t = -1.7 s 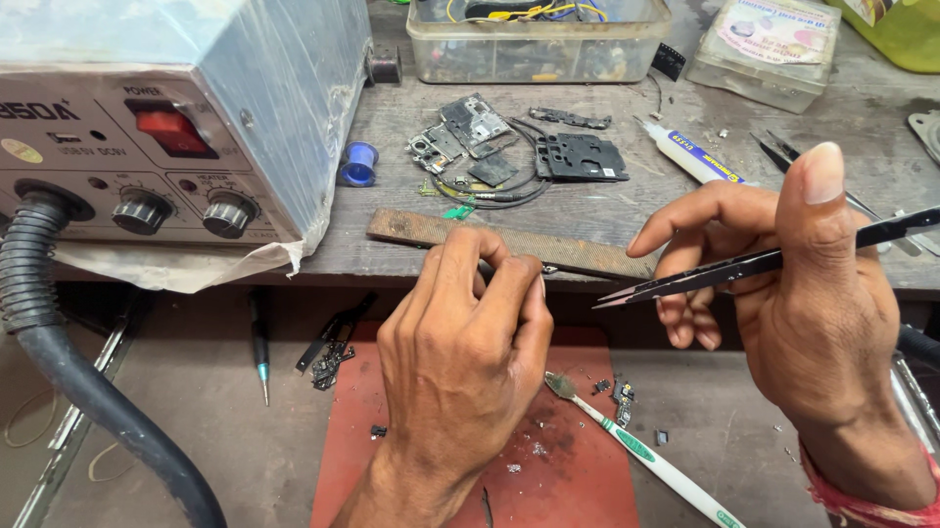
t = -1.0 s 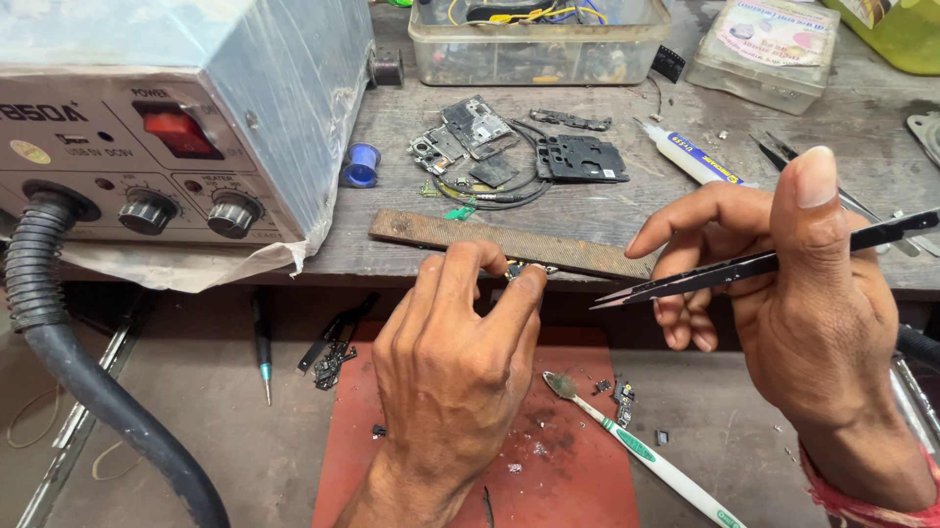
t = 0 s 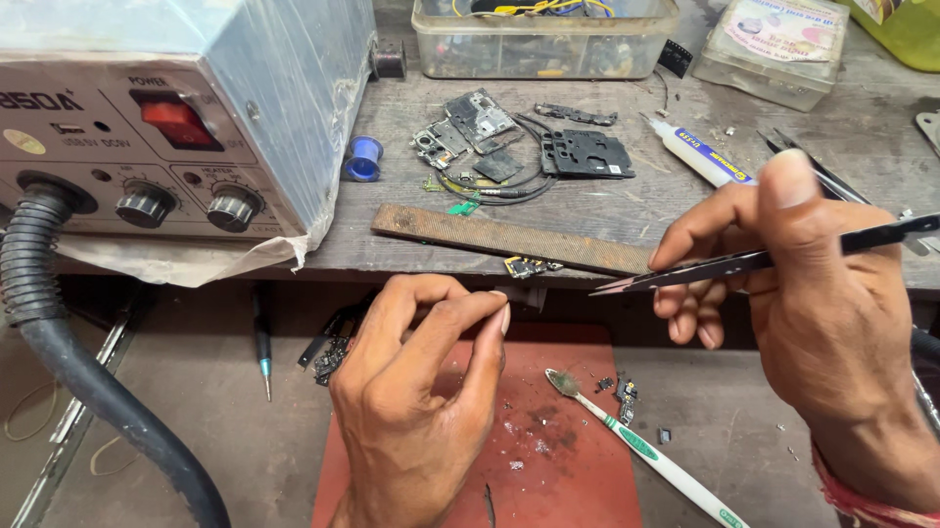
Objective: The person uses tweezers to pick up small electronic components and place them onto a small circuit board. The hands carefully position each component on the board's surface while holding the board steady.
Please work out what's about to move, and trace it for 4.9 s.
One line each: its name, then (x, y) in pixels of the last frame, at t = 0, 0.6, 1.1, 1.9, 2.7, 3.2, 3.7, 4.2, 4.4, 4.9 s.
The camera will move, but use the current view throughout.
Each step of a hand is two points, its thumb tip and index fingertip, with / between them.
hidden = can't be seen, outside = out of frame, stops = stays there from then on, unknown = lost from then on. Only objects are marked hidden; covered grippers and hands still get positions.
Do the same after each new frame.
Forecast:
black metal tweezers: (761, 258) (738, 306) (626, 350) (601, 346) (595, 339) (601, 333) (606, 325) (604, 334) (607, 345) (649, 379)
left hand: (500, 318)/(494, 291) (507, 330)/(504, 314) (490, 339)/(494, 317) (479, 350)/(496, 308) (479, 373)/(489, 315) (478, 372)/(487, 312) (477, 361)/(481, 300) (479, 352)/(469, 318) (486, 340)/(475, 319) (485, 318)/(519, 321)
right hand: (800, 169)/(677, 262) (640, 323)/(651, 300) (588, 361)/(584, 334) (560, 344)/(565, 325) (557, 335)/(559, 315) (559, 332)/(565, 318) (565, 326)/(560, 319) (566, 334)/(558, 324) (573, 349)/(567, 337) (605, 381)/(603, 343)

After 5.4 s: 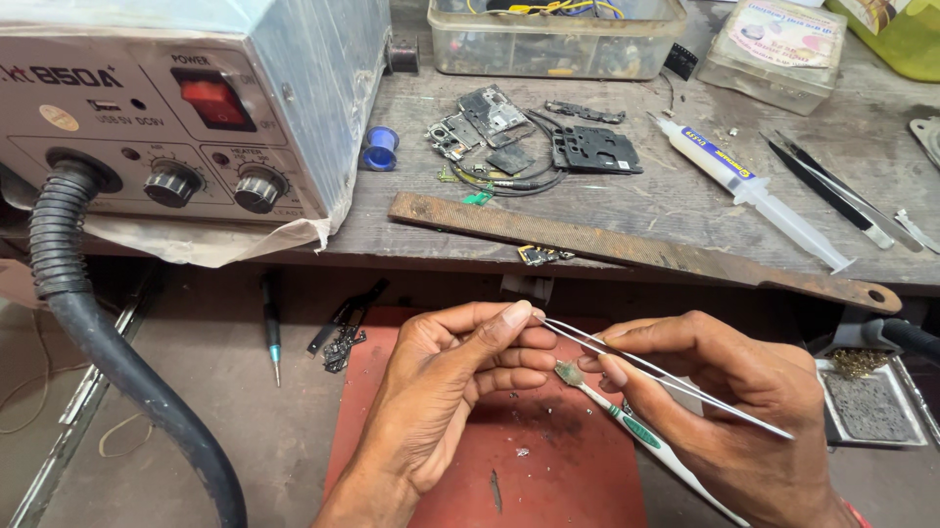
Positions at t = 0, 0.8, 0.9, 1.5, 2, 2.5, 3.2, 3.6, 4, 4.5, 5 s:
black metal tweezers: (667, 377) (688, 334) (683, 326) (676, 332) (678, 329) (692, 358) (677, 380) (678, 385) (675, 389) (672, 398) (667, 402)
left hand: (510, 312)/(539, 319) (506, 307)/(527, 314) (507, 308)/(527, 314) (509, 308)/(529, 313) (512, 308)/(532, 312) (513, 302)/(536, 303) (513, 314)/(541, 322) (521, 316)/(544, 327) (523, 315)/(547, 336) (501, 310)/(545, 320) (490, 317)/(542, 320)
right hand: (623, 377)/(619, 340) (640, 323)/(653, 285) (637, 316)/(648, 277) (628, 320)/(642, 288) (629, 316)/(644, 285) (644, 347)/(650, 311) (625, 380)/(635, 333) (628, 388)/(636, 339) (629, 395)/(633, 346) (622, 394)/(633, 349) (621, 394)/(631, 348)

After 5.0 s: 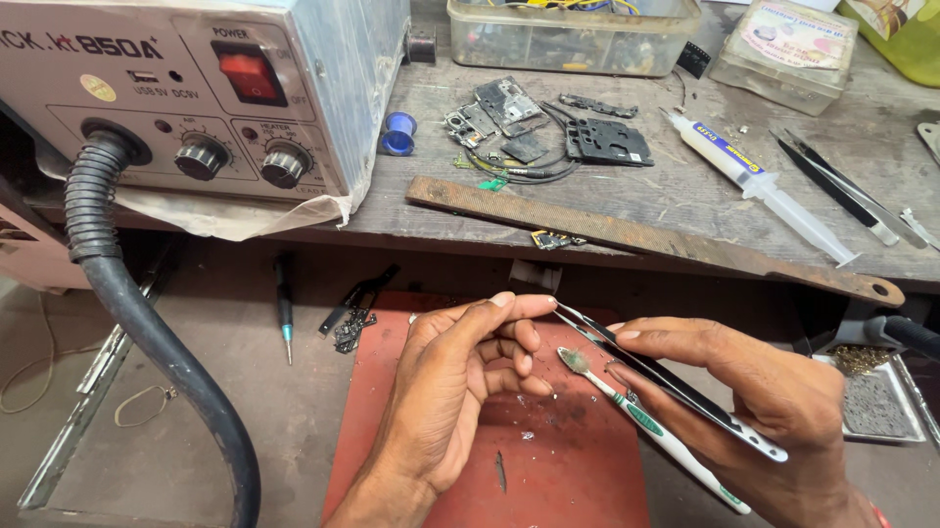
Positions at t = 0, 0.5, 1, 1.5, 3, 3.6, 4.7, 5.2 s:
black metal tweezers: (670, 383) (669, 384) (667, 385) (663, 383) (655, 391) (652, 400) (641, 400) (687, 388)
left hand: (499, 300)/(548, 305) (498, 300)/(548, 305) (497, 301)/(551, 304) (501, 298)/(554, 301) (506, 303)/(557, 298) (508, 305)/(562, 299) (519, 312)/(547, 312) (527, 318)/(547, 313)
right hand: (625, 376)/(636, 331) (627, 377)/(623, 346) (626, 375)/(622, 343) (624, 375)/(622, 347) (613, 373)/(620, 346) (609, 377)/(615, 352) (599, 382)/(605, 358) (640, 362)/(616, 330)

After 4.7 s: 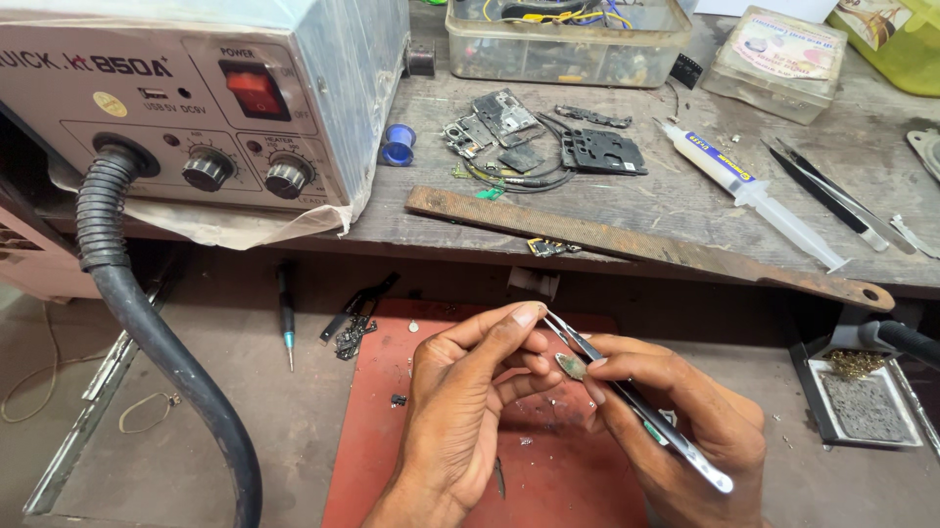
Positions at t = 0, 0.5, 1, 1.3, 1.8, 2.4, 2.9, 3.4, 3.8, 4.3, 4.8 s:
black metal tweezers: (637, 402) (681, 389) (659, 358) (644, 358) (645, 355) (655, 359) (653, 360) (641, 367) (649, 360) (644, 376) (651, 371)
tiny electronic component: (545, 311) (551, 313) (557, 314) (561, 316) (563, 319) (566, 321) hidden hidden hidden hidden hidden
left hand: (517, 316)/(545, 316) (525, 322)/(545, 317) (534, 326)/(554, 323) (541, 327)/(562, 325) (546, 333)/(561, 328) (559, 340)/(565, 324) (547, 336)/(560, 325) (549, 334)/(564, 332) stops
right hand: (596, 384)/(601, 361) (635, 364)/(611, 333) (592, 344)/(589, 315) (577, 343)/(578, 307) (576, 342)/(579, 310) (576, 340)/(582, 317) (584, 339)/(586, 308) (584, 343)/(586, 314) (584, 342)/(588, 311) (582, 339)/(592, 314) (581, 346)/(594, 316)

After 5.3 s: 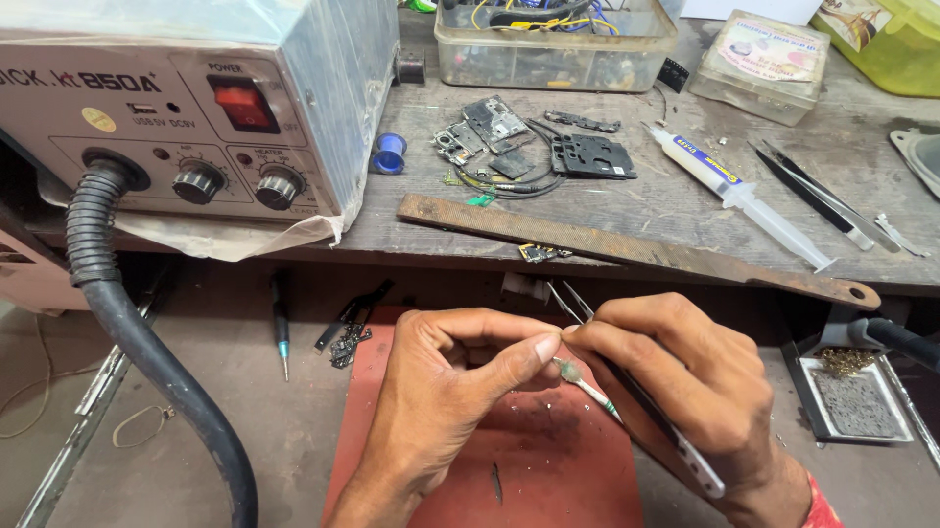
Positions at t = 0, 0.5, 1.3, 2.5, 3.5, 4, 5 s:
black metal tweezers: (637, 389) (648, 402) (652, 408) (682, 387) (691, 376) (688, 358) (691, 328)
tiny electronic component: hidden hidden hidden hidden (549, 320) (551, 307) (564, 290)
left hand: (545, 345)/(556, 337) (549, 359)/(562, 352) (556, 361)/(569, 342) (522, 332)/(542, 331) (531, 330)/(545, 322) (530, 317)/(546, 312) (548, 316)/(540, 286)
right hand: (573, 354)/(582, 328) (582, 366)/(587, 344) (585, 364)/(595, 339) (620, 375)/(627, 330) (646, 358)/(650, 333) (653, 341)/(653, 321) (666, 310)/(659, 301)

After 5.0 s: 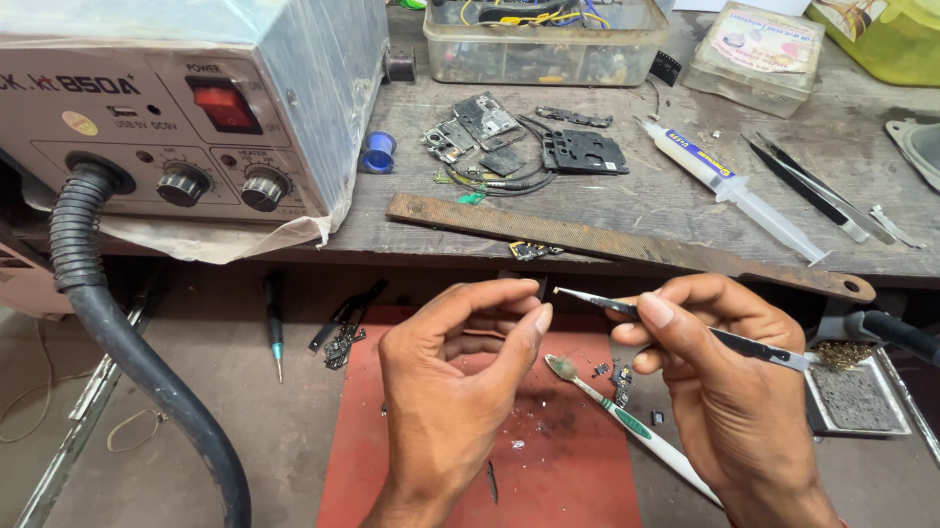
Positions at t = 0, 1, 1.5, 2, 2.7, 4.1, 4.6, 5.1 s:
black metal tweezers: (684, 326) (665, 297) (663, 295) (658, 295) (659, 295) (550, 357) (638, 372) (656, 329)
left hand: (539, 315)/(532, 285) (532, 273)/(519, 238) (532, 270)/(526, 240) (533, 269)/(529, 243) (530, 269)/(529, 244) (494, 291)/(527, 283) (509, 288)/(525, 268) (530, 288)/(517, 241)
right hand: (659, 308)/(653, 298) (630, 270)/(632, 274) (629, 268)/(630, 275) (625, 268)/(627, 275) (623, 270)/(627, 275) (561, 405)/(562, 377) (590, 339)/(614, 322) (621, 296)/(626, 295)

